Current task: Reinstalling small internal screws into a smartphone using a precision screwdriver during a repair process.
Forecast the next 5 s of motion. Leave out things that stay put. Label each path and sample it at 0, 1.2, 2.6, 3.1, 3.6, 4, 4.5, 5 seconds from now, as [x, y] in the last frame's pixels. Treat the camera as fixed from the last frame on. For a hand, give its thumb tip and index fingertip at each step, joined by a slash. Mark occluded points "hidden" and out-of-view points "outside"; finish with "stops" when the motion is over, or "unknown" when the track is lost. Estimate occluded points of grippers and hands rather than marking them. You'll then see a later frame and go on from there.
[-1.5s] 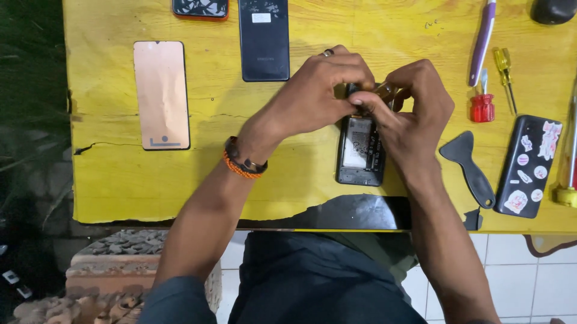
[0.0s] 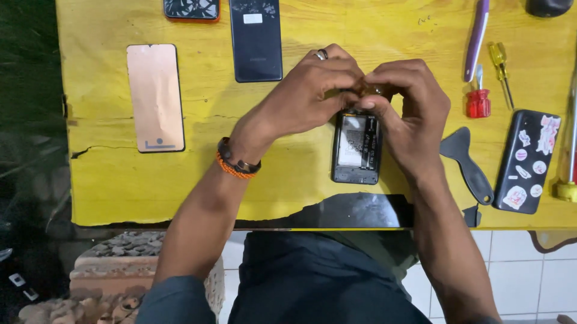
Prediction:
yellow precision screwdriver: [368, 89] [369, 88] [366, 86] [363, 91] [361, 91] [361, 90] [524, 3] [490, 6]
left hand: [366, 102]/[365, 102] [366, 115]/[366, 96] [364, 100]/[361, 102] [347, 99]/[351, 109] [339, 96]/[339, 114] [342, 95]/[340, 110] [345, 85]/[365, 77] [336, 80]/[365, 78]
right hand: [363, 98]/[372, 80] [369, 91]/[376, 79] [361, 98]/[364, 73] [350, 98]/[364, 86] [349, 95]/[365, 83] [350, 92]/[364, 82] outside outside

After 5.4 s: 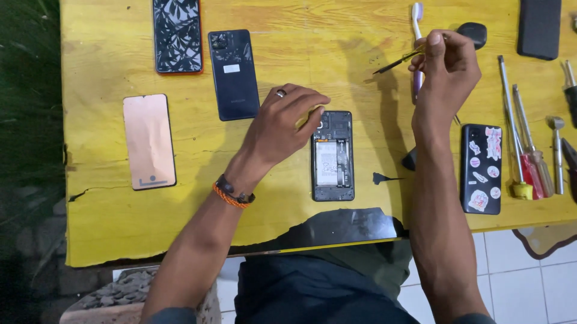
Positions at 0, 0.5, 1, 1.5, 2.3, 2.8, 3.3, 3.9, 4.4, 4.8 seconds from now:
yellow precision screwdriver: [410, 56] [370, 87] [373, 94] [373, 98] [368, 103] [363, 106] [364, 105] [394, 112] [378, 122] [376, 122]
left hand: [321, 110]/[327, 100] [339, 119]/[336, 104] [337, 116]/[332, 112] [339, 119]/[334, 113] [339, 119]/[331, 115] [334, 116]/[331, 111] [333, 116]/[332, 111] [330, 121]/[335, 105] [331, 129]/[334, 119] [329, 127]/[331, 122]
right hand: [435, 32]/[431, 36] [393, 64]/[395, 62] [399, 73]/[400, 70] [395, 80]/[400, 75] [380, 89]/[392, 87] [371, 95]/[392, 96] [376, 92]/[394, 92] [414, 88]/[429, 95] [380, 105]/[396, 111] [378, 108]/[391, 110]

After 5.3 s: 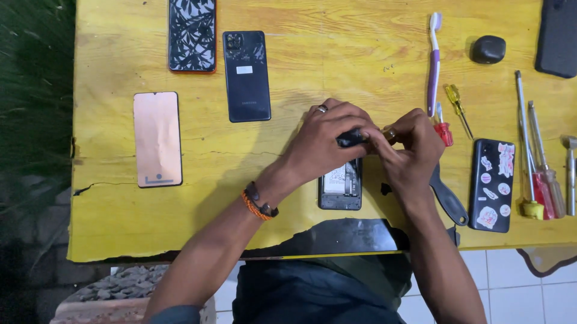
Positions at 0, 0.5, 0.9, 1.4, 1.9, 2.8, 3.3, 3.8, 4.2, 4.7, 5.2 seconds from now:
yellow precision screwdriver: [386, 134] [381, 128] [376, 132] [373, 134] [383, 135] [382, 134] [386, 138] [381, 134] [385, 135] [383, 132] [380, 135]
left hand: [369, 146]/[368, 134] [367, 135]/[369, 139] [371, 140]/[369, 148] [372, 140]/[373, 143] [379, 142]/[376, 137] [377, 140]/[373, 133] [373, 141]/[371, 141] [376, 142]/[372, 139] [373, 143]/[375, 141] [372, 137]/[375, 146] [361, 180]/[368, 121]
right hand: [367, 127]/[392, 131] [382, 129]/[383, 114] [381, 136]/[377, 118] [382, 137]/[376, 121] [376, 137]/[380, 123] [379, 134]/[382, 121] [378, 138]/[378, 126] [381, 133]/[387, 124] [387, 136]/[382, 125] [379, 137]/[388, 126] [384, 125]/[394, 118]

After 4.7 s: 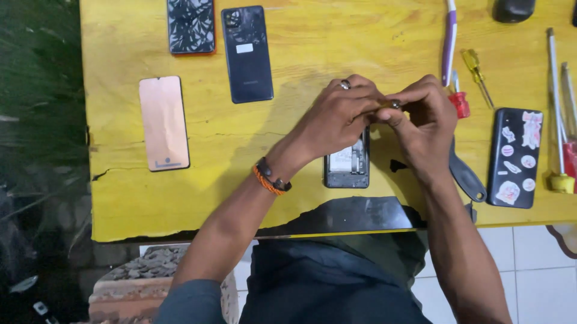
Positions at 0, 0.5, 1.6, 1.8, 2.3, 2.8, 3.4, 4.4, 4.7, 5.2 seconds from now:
yellow precision screwdriver: [388, 105] [385, 109] [434, 30] [434, 29] [414, 67] [417, 74] [419, 102] [416, 105] [410, 108] [413, 102]
opened smartphone with exposed battery: [348, 148] [347, 145] [344, 122] [346, 120] [342, 124] stops
left hand: [377, 111]/[380, 121] [366, 157]/[371, 95] [340, 177]/[358, 87] [344, 177]/[359, 84] [364, 108]/[363, 79] [365, 105]/[364, 96] [375, 118]/[363, 105] [374, 115]/[364, 105] [372, 112]/[361, 106] [372, 111]/[366, 105]
right hand: [383, 110]/[394, 99] [389, 98]/[400, 90] [449, 15]/[445, 16] [452, 15]/[449, 13] [447, 37]/[433, 41] [457, 48]/[442, 48] [461, 97]/[451, 83] [452, 104]/[447, 87] [429, 110]/[435, 93] [436, 99]/[442, 87]

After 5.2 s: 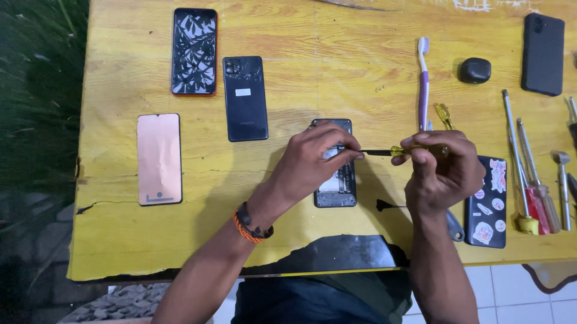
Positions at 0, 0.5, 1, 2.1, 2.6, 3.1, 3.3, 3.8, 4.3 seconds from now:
yellow precision screwdriver: [399, 151] [418, 153] [388, 199] [383, 202] [381, 205] [376, 206] [375, 209] [380, 205] [373, 208]
left hand: [362, 156]/[357, 150] [352, 162]/[356, 132] [340, 198]/[361, 146] [370, 213]/[367, 192] [377, 214]/[376, 200] [339, 188]/[351, 143] [340, 189]/[352, 142] [376, 210]/[380, 206] [333, 191]/[354, 152]
right hand: [419, 151]/[424, 139] [448, 149]/[446, 140] [396, 188]/[398, 188] [362, 197]/[382, 196] [378, 202]/[386, 192] [378, 211]/[377, 195] [387, 208]/[381, 201] [377, 214]/[380, 195] [368, 215]/[378, 204]

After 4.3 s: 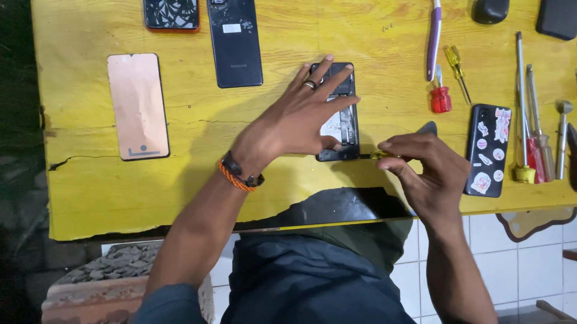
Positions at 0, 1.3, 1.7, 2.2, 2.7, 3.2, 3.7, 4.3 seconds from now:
left hand: [333, 143]/[357, 99] [365, 156]/[375, 142] [330, 157]/[358, 115] stops
right hand: [373, 163]/[384, 151] [385, 147]/[382, 134] [371, 158]/[382, 145] [377, 162]/[390, 150] [386, 160]/[382, 143] [372, 166]/[392, 153] [375, 170]/[383, 154] [388, 162]/[386, 149]

